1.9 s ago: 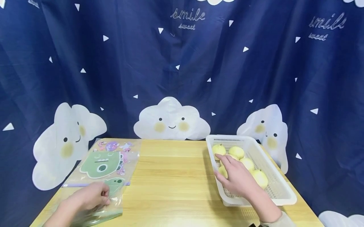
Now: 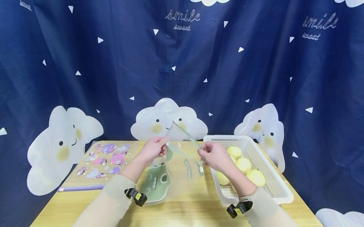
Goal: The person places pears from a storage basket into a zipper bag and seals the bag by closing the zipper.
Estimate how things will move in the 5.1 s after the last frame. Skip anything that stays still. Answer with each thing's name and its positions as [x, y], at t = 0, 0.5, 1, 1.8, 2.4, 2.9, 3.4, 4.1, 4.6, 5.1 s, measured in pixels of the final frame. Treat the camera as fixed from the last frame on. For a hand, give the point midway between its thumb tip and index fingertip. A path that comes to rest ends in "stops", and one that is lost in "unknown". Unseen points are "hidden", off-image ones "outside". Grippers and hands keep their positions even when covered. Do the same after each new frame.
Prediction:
clear zipper bag with green dinosaur print: [172, 167] [180, 167] [184, 169] [177, 166] [177, 164] [176, 163] [173, 163] [171, 164] stops
left hand: [165, 142] [155, 138] [176, 148] [157, 141] [163, 140] stops
right hand: [199, 154] [205, 151] [201, 152] [207, 148] [202, 146] [211, 141] [226, 159] [235, 183] [239, 185] [240, 183]

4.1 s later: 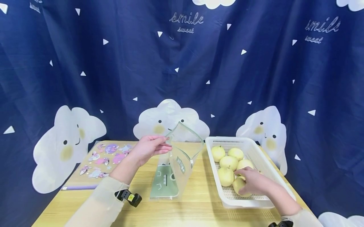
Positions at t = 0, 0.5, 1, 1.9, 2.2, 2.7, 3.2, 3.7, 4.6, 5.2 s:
yellow pear: [241, 186] [241, 186] [242, 185] [230, 150] [225, 146] [214, 141] [201, 136] [192, 137] [182, 166] [165, 173]
left hand: [167, 140] [167, 140] [167, 140] [166, 140] [166, 141] [167, 141] [168, 139] [170, 137] [172, 130] [167, 131]
right hand: [237, 184] [241, 186] [242, 184] [232, 152] [226, 148] [216, 145] [203, 139] [193, 137] [195, 132] [223, 138]

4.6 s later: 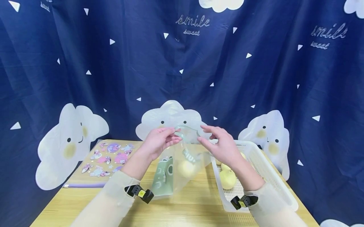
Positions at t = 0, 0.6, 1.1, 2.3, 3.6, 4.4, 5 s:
yellow pear: [187, 166] [169, 173] [172, 178] stops
yellow pear: [262, 187] [262, 187] [262, 187] hidden [250, 163] [240, 148] [231, 135]
left hand: [176, 131] [171, 131] [168, 134] [170, 135] stops
right hand: [199, 133] [226, 140] [243, 155] unknown

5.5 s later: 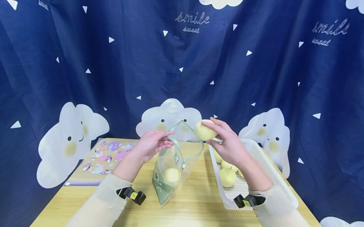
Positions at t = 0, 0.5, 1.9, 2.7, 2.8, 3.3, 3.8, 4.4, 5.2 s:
yellow pear: [206, 130] [193, 135] [177, 168] stops
yellow pear: [228, 177] [228, 177] [228, 177] [228, 177] [228, 177] [227, 179] [227, 178] [228, 178] [223, 142]
right hand: [204, 133] [189, 137] [222, 140] [225, 176] [225, 177] [226, 177] [226, 178] [226, 177] [224, 146]

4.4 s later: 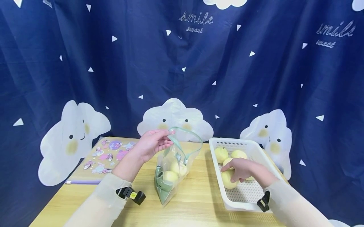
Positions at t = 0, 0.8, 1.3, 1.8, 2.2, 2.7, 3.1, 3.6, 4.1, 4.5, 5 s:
yellow pear: [230, 179] [225, 143] [217, 136] [197, 133] [185, 136] [176, 167] stops
right hand: [228, 178] [226, 146] [217, 140] [197, 137] [183, 138] [197, 128] [228, 128] [228, 137] [220, 149] [218, 154] [218, 154]

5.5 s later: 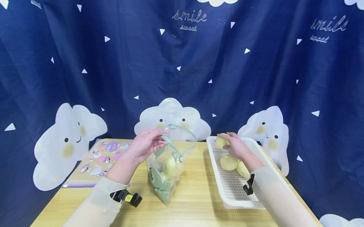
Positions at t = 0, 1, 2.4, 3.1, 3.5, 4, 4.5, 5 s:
clear zipper bag with green dinosaur print: [167, 163] [168, 163] [169, 165] [168, 165] [169, 165] [169, 165] [169, 165] [174, 158]
yellow pear: [222, 142] [205, 126] [178, 148] stops
left hand: [164, 134] [165, 133] [162, 132] [162, 132] [161, 132] [162, 132] [163, 132] [164, 123]
right hand: [221, 141] [203, 128] [212, 123] [220, 131] [201, 141] [185, 159] [184, 157] [199, 132]

